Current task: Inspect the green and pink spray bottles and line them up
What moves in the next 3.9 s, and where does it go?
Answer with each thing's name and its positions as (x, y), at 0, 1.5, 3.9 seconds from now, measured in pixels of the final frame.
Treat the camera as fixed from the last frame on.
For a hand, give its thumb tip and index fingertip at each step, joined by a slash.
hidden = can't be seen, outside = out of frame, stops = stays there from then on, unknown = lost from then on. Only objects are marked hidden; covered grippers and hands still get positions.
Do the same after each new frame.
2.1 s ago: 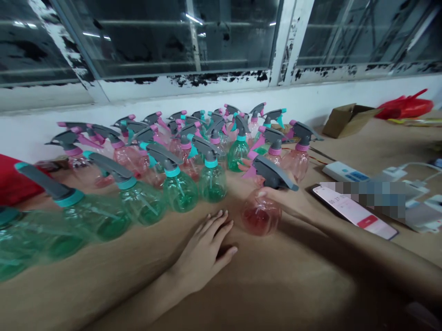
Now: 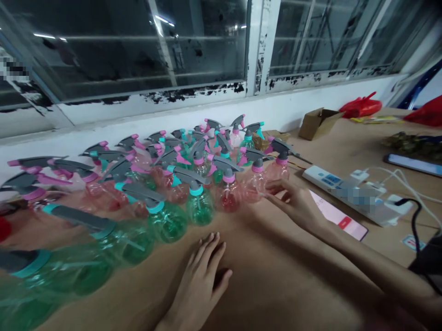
pink spray bottle with grey trigger head: (256, 180) (283, 240) (277, 213)
left hand: (227, 269)/(227, 245) (278, 267)/(256, 220) (249, 264)/(248, 234)
right hand: (265, 194)/(265, 188) (270, 257)/(282, 228) (272, 204)/(270, 209)

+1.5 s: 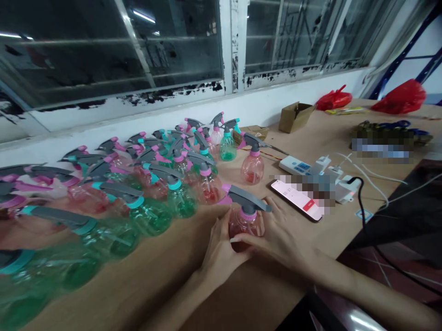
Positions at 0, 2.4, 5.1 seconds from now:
pink spray bottle with grey trigger head: (247, 222) (245, 201) (240, 197)
left hand: (251, 248)/(231, 209) (227, 249)/(226, 223) (227, 247)/(225, 223)
right hand: (236, 237)/(252, 213) (242, 193)/(244, 198) (236, 195)/(246, 199)

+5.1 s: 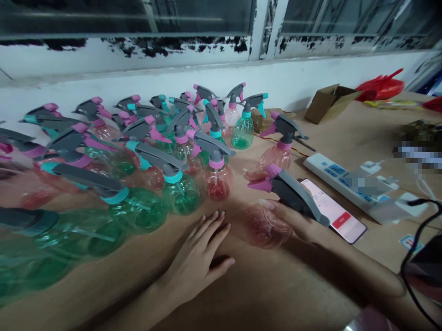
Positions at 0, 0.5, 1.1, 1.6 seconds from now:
right hand: (260, 205)/(274, 212) (259, 206)/(264, 210) unknown

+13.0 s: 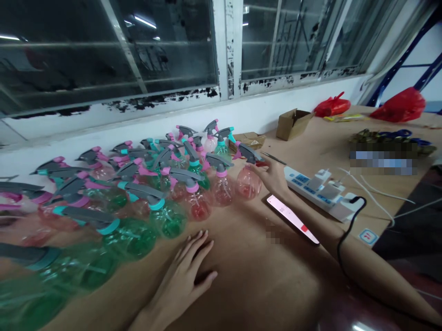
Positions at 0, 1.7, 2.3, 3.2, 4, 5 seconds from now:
pink spray bottle with grey trigger head: (250, 177) (189, 297) (201, 261) (201, 261) (199, 261) hidden
right hand: (248, 163)/(249, 164) (171, 278)/(174, 271) (181, 242)/(187, 239) (180, 248)/(185, 239) (180, 248)/(179, 234) unknown

